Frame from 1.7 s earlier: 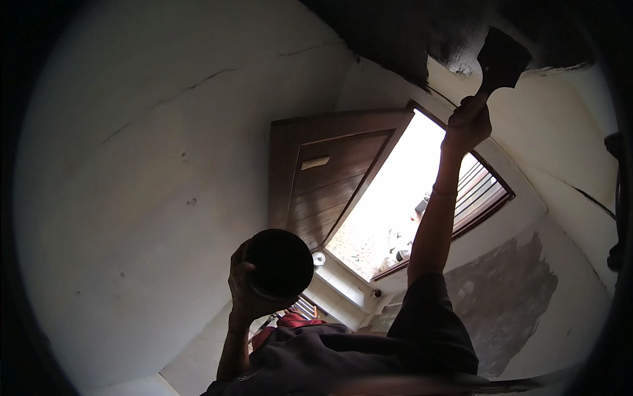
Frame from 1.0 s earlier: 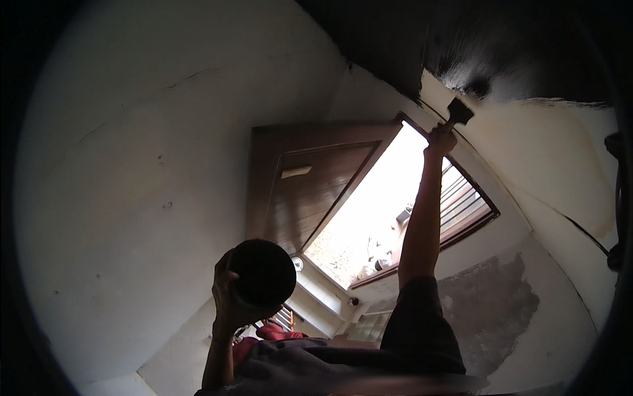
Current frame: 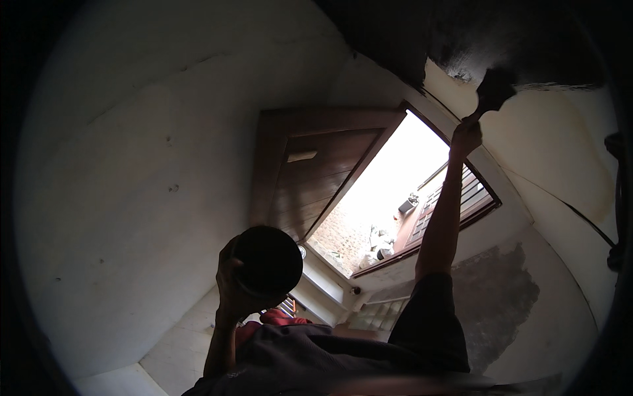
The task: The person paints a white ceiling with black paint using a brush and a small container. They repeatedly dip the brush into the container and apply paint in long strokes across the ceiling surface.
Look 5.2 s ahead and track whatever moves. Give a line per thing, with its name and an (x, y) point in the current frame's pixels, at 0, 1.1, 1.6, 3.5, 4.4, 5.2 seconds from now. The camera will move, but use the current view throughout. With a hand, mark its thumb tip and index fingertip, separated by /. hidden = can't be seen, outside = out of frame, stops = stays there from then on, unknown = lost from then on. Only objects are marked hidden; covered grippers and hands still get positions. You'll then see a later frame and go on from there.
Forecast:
wide paintbrush with red handle: (490, 99) (501, 87) (493, 87) (462, 90) (452, 108) (472, 88)
right hand: (473, 114)/(463, 119) (491, 97)/(475, 100) (475, 102)/(463, 110) (452, 98)/(437, 103) (447, 118)/(440, 124) (465, 86)/(462, 104)

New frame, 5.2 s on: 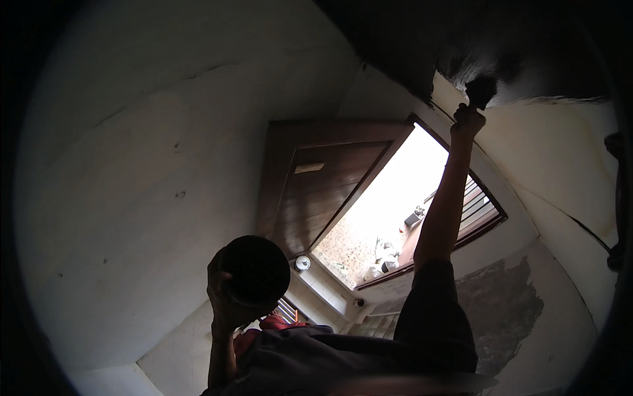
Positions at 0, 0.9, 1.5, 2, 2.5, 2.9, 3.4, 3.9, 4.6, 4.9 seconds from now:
small round paint container: (254, 272) (254, 278) (253, 282) (247, 289) (255, 286) (267, 294) (263, 288) (264, 286) (265, 286) (273, 281)
wide paintbrush with red handle: (478, 100) (549, 99) (572, 91) (520, 100) (312, 255) (298, 296) hidden hidden hidden hidden
right hand: (472, 98)/(467, 117) (526, 114)/(527, 116) (554, 119)/(536, 115) (488, 117)/(493, 119) (344, 271)/(342, 269) (295, 305)/(300, 299) (279, 297)/(273, 291) (279, 300)/(277, 295) (280, 305)/(285, 301) (280, 307)/(284, 300)

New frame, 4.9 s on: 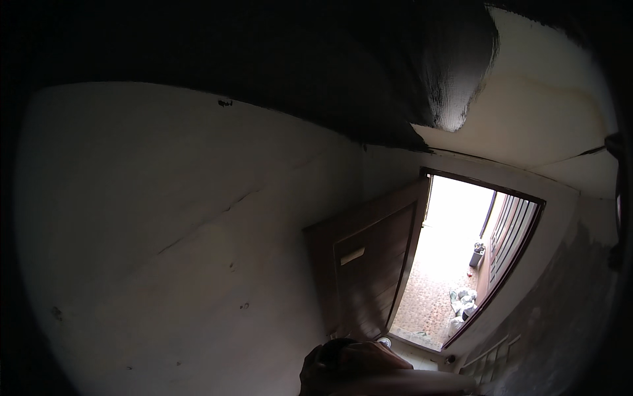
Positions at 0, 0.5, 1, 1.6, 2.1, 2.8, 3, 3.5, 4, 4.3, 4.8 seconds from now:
small round paint container: (335, 352) (341, 358) (353, 360) (355, 354) (355, 344) (361, 347) stops
wide paintbrush with red handle: hidden hidden (366, 358) (362, 354) (377, 334) (396, 306) (403, 299) stops
left hand: (353, 363)/(329, 336) (354, 367)/(332, 340) (365, 379)/(338, 363) (367, 373)/(340, 357) (372, 364)/(340, 344) (377, 366)/(345, 346) stops
right hand: (342, 369)/(345, 363) (348, 366)/(346, 357) (383, 356)/(379, 350) (361, 359)/(362, 348) (402, 314)/(402, 311) (433, 292)/(437, 275) (446, 279)/(449, 260) (444, 274)/(442, 267) (442, 278)/(445, 265) (442, 277)/(444, 266) (441, 272)/(439, 267)

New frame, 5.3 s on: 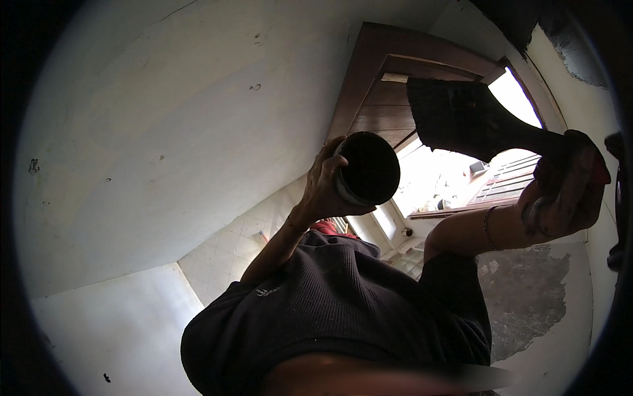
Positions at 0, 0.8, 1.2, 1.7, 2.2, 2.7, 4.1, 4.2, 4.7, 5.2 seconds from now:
right hand: (559, 141)/(582, 136) (562, 147)/(584, 136) (573, 152)/(585, 137) (564, 150)/(579, 138) (576, 159)/(583, 137) (559, 149)/(578, 135) (569, 147)/(573, 131) (569, 145)/(573, 131) (569, 145)/(569, 131) (568, 144)/(567, 129)

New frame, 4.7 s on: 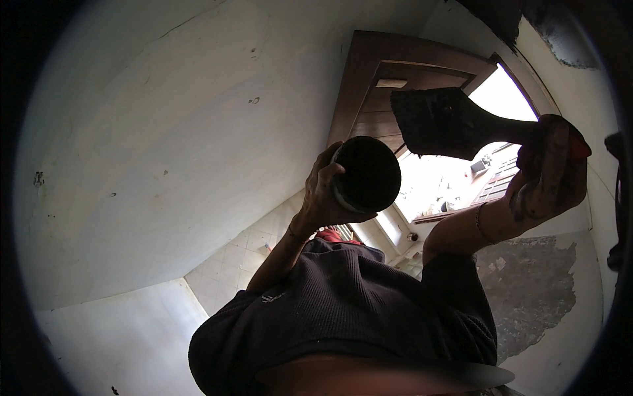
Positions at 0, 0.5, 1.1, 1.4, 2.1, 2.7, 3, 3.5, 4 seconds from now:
small round paint container: (366, 175) (365, 174) (364, 174) (364, 175) (366, 175) (367, 171) (369, 166) stops
wide paintbrush with red handle: (472, 127) (471, 125) (470, 125) (471, 126) (466, 126) (454, 133) (437, 163) (414, 173) (409, 183)
left hand: (374, 210)/(347, 165) (373, 210)/(347, 163) (372, 209)/(346, 164) (373, 208)/(346, 165) (374, 209)/(348, 163) (377, 207)/(350, 160) (377, 202)/(351, 155) (378, 202)/(354, 155) (380, 200)/(357, 153)
right hand: (555, 127)/(556, 114) (554, 126)/(554, 112) (551, 135)/(550, 114) (551, 133)/(549, 114) (540, 125)/(540, 116) (507, 126)/(509, 122) (488, 164)/(480, 167) (456, 184)/(451, 180) (455, 178)/(449, 193)

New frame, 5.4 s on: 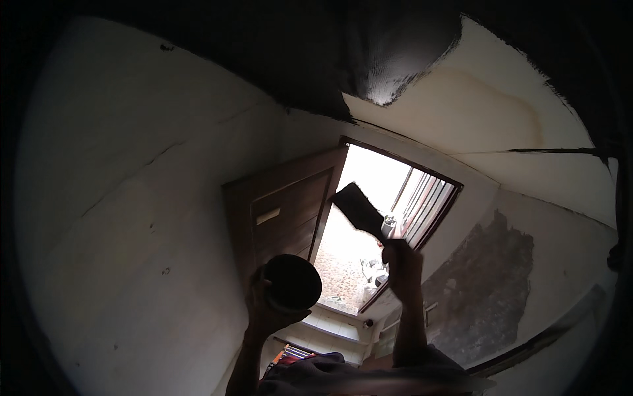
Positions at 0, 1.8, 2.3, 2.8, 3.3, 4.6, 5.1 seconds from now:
small round paint container: (291, 283) (285, 292) (284, 292) (288, 293) (284, 296) (274, 299) (268, 298)
wide paintbrush with red handle: (369, 220) (442, 113) (424, 126) (456, 77) (450, 95) (461, 74) (414, 104)
left hand: (306, 309)/(270, 272) (301, 318)/(264, 282) (300, 317)/(265, 282) (306, 320)/(266, 283) (303, 322)/(260, 289) (294, 323)/(252, 293) (289, 323)/(245, 294)
right hand: (388, 246)/(383, 247) (430, 130)/(422, 134) (419, 136)/(409, 142) (462, 90)/(449, 82) (438, 121)/(429, 121) (446, 102)/(433, 106) (408, 114)/(396, 123)

